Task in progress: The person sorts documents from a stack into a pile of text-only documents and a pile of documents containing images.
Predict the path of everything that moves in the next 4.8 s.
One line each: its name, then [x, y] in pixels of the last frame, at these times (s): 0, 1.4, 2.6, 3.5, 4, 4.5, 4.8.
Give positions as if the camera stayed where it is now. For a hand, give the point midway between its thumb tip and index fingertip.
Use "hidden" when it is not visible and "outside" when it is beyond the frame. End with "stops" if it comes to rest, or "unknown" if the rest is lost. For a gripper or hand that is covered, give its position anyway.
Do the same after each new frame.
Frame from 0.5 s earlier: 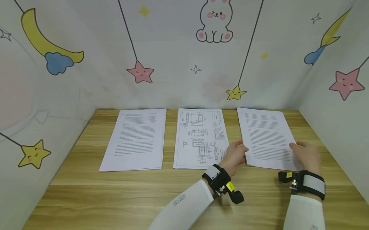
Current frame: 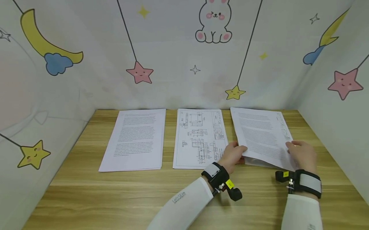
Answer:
text-only printed sheet: [262, 136] [254, 137] [198, 129] [162, 134] [145, 134] [135, 136] [134, 137]
left hand: [241, 145] [231, 144] [175, 126] [140, 131] [121, 137] [111, 138] [110, 138]
right hand: [287, 142] [268, 137] [214, 126] [184, 127] [165, 133] [158, 137] [155, 142]

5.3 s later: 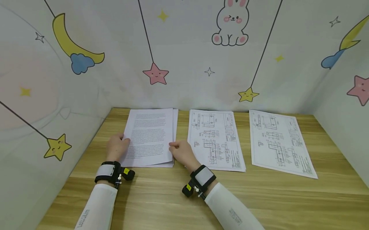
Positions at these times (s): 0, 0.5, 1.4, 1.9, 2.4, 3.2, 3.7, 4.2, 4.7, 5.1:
technical drawing sheet: [279, 142] [279, 142] [279, 142] [279, 142] [279, 142] [277, 140] [277, 141] [276, 139] [273, 138] [269, 140]
left hand: [124, 136] [128, 134] [160, 122] [193, 121] [218, 131] [250, 144] [251, 143] [249, 142] [247, 141] [250, 146]
right hand: [166, 146] [167, 147] [214, 130] [248, 124] [281, 128] [294, 142] [297, 142] [301, 143] [286, 146] [283, 144]

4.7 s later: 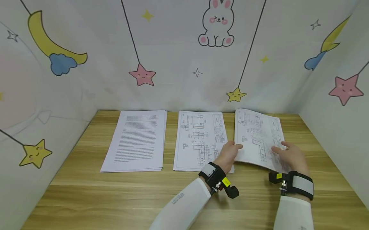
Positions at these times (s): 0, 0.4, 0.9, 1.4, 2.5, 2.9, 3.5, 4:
technical drawing sheet: [260, 138] [256, 140] [250, 135] [234, 122] [205, 125] [203, 131] [203, 138] hidden
left hand: [235, 142] [238, 147] [229, 145] [207, 137] [180, 133] [178, 138] [177, 143] unknown
right hand: [273, 145] [270, 144] [270, 141] [256, 123] [222, 128] [219, 134] [218, 140] unknown

